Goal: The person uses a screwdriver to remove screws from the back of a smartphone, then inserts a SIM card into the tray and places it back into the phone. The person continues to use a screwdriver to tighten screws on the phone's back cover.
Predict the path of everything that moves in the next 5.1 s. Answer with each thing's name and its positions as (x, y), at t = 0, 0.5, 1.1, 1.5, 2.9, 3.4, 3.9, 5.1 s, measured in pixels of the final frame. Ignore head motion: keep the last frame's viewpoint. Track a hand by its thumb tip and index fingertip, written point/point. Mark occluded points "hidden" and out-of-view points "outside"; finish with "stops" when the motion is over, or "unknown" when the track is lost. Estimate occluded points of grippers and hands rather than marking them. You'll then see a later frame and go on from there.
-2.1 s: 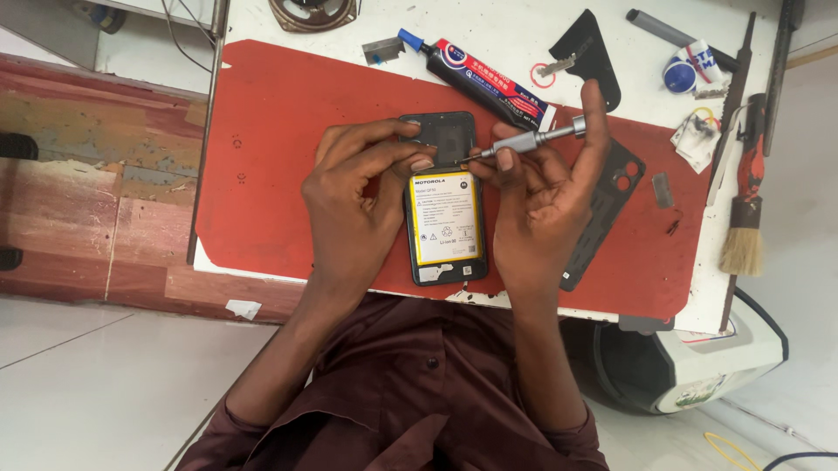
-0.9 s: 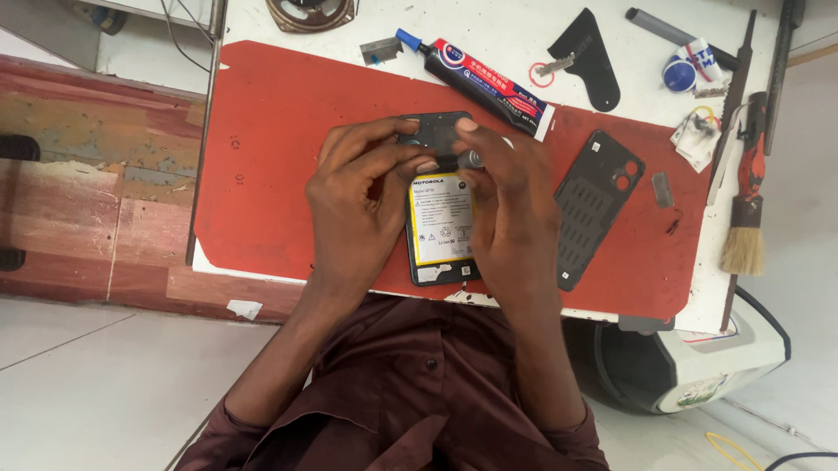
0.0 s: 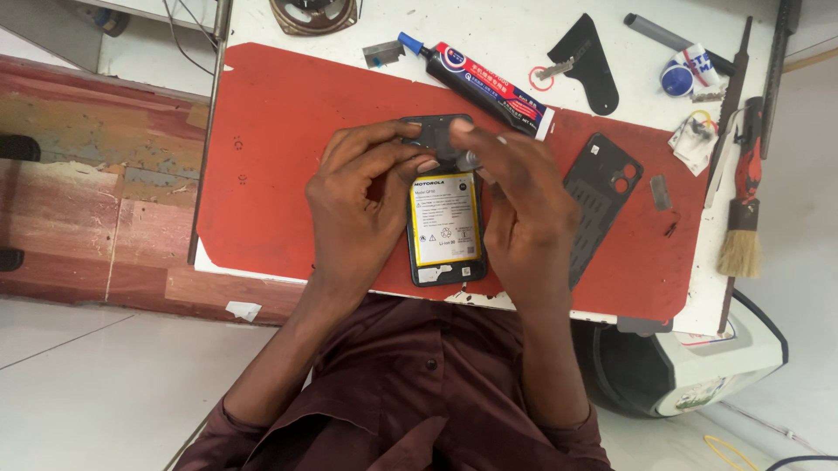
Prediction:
silver precision screwdriver: (466, 162) (479, 155) (479, 158) (482, 153) (521, 171) (528, 135) (478, 137) (456, 141)
left hand: (424, 159)/(426, 149) (425, 160)/(424, 149) (432, 163)/(427, 154) (431, 171)/(434, 162) (451, 189)/(451, 176) (404, 153)/(406, 141) (394, 148)/(395, 140) (392, 149)/(395, 144)
right hand: (492, 167)/(466, 125) (486, 167)/(492, 119) (487, 163)/(493, 117) (475, 168)/(485, 120) (499, 179)/(596, 133) (505, 139)/(586, 81) (463, 141)/(531, 79) (443, 145)/(509, 79)

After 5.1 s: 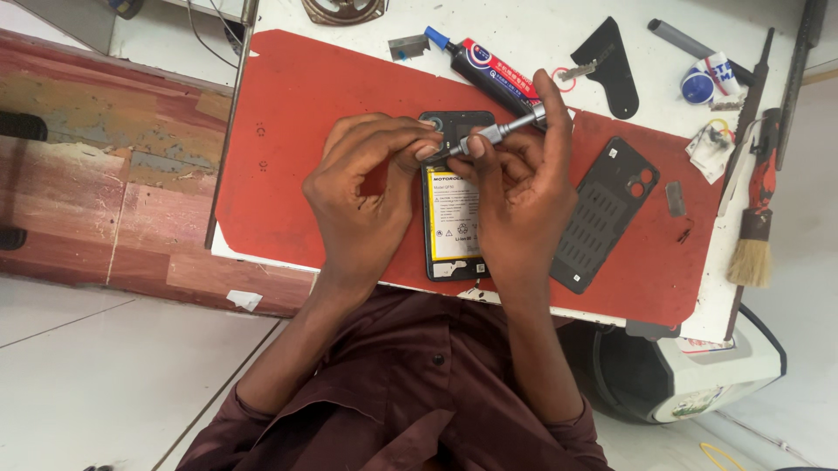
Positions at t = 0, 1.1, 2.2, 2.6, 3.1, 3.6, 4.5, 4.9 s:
silver precision screwdriver: (487, 136) (476, 141) (464, 148) (446, 150) (440, 148) (451, 130) hidden hidden
left hand: (427, 139)/(430, 135) (407, 131)/(412, 128) (405, 130)/(408, 127) (405, 131)/(409, 125) (399, 128)/(404, 125) (392, 125)/(394, 120) (394, 131)/(398, 125) (392, 132)/(395, 128)
right hand: (474, 139)/(544, 76) (481, 152)/(517, 95) (482, 160)/(499, 106) (469, 159)/(461, 107) (455, 161)/(429, 115) (441, 164)/(419, 109) (444, 167)/(450, 117) (438, 164)/(446, 109)

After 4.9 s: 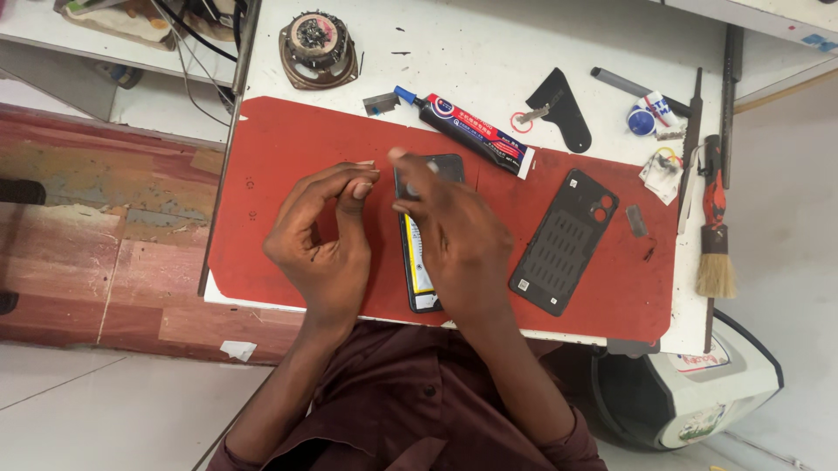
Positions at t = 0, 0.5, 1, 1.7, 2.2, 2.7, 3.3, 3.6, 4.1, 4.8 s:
silver precision screwdriver: hidden (624, 234) (619, 234) (509, 236) (447, 250) (552, 257) (605, 264) (633, 170) (424, 59) (427, 65)
smartphone with exposed battery: (429, 235) (429, 235) (429, 235) (431, 228) (431, 223) (504, 226) (569, 243) stops
black phone back cover: (564, 242) (564, 242) (555, 232) (451, 234) (336, 194) (348, 192) (413, 225) stops
left hand: (361, 177)/(364, 173) (377, 178)/(379, 174) (393, 182)/(395, 179) (400, 218)/(413, 218) (288, 176)/(313, 172) (307, 173)/(328, 170) (410, 199)/(408, 195) (410, 207)/(410, 199) (401, 208)/(402, 197) (365, 192)/(371, 182)
right hand: (406, 201)/(405, 154) (585, 198)/(605, 196) (531, 231)/(606, 225) (480, 228)/(474, 208) (389, 268)/(470, 212) (481, 266)/(537, 223) (545, 253)/(604, 238) (603, 196)/(673, 103) (412, 45)/(435, 9) (425, 54)/outside

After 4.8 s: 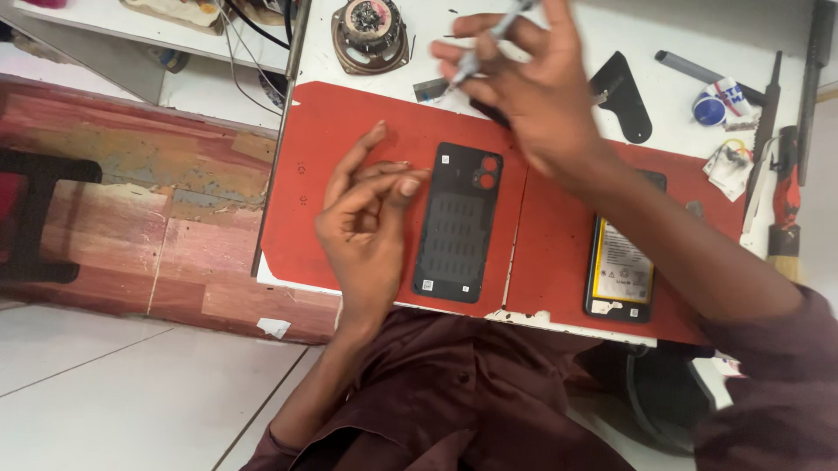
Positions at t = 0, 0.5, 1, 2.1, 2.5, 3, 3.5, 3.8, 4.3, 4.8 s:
silver precision screwdriver: (482, 50) (713, 170) (693, 237) (698, 238) (693, 238) (697, 240) (709, 236) (708, 235) (700, 233) (699, 234)
left hand: (412, 181)/(418, 171) (511, 217)/(518, 212) (620, 211)/(622, 213) (617, 215)/(617, 217) (617, 215)/(627, 212) (620, 212)/(625, 205) (618, 217)/(624, 217) stops
right hand: (483, 38)/outside (740, 168)/(758, 128) (713, 239)/(777, 212) (707, 238)/(777, 217) (696, 236)/(771, 214) (703, 239)/(783, 222) (718, 236)/(792, 222) (718, 235)/(789, 221) (708, 234)/(781, 219) (705, 233)/(778, 218)

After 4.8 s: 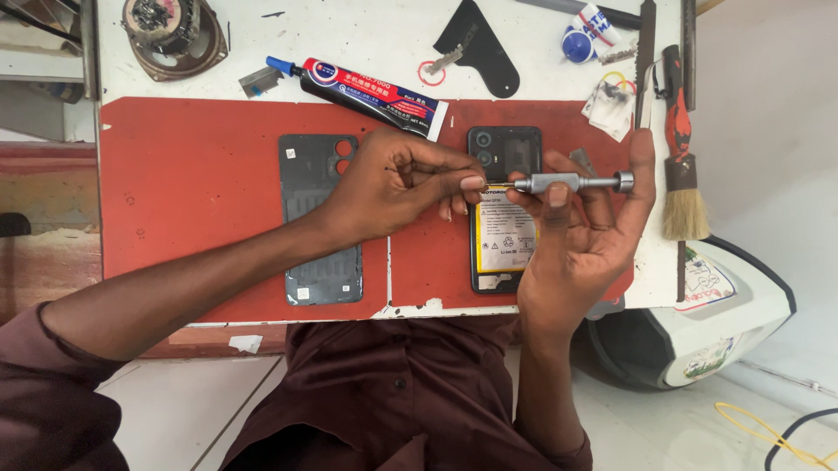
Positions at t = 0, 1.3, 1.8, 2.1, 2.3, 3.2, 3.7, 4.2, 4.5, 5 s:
silver precision screwdriver: (557, 183) (570, 100) (565, 99) (560, 100) (561, 100) (562, 106) stops
left hand: (472, 181)/(486, 176) (480, 200)/(485, 198) stops
right hand: (553, 183)/(637, 147) (563, 94)/(627, 34) (557, 97)/(626, 27) (550, 100)/(618, 28) (551, 98)/(620, 34) (553, 107)/(630, 41) (554, 107)/(628, 42) (553, 104)/(625, 41) (556, 103)/(617, 47) (559, 110)/(612, 57)

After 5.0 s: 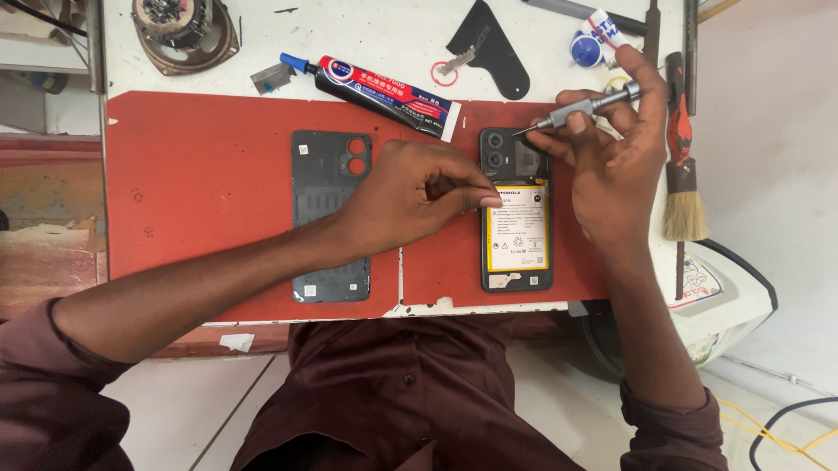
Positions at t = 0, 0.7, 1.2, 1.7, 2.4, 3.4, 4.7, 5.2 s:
silver precision screwdriver: (576, 111) (573, 112) (548, 121) (540, 117) (532, 119) (532, 116) (543, 139) (547, 135)
right hand: (572, 112)/(624, 61) (568, 112)/(628, 53) (560, 130)/(579, 73) (554, 130)/(554, 75) (564, 125)/(535, 75) (556, 125)/(540, 73) (532, 154)/(590, 68) (538, 146)/(604, 53)

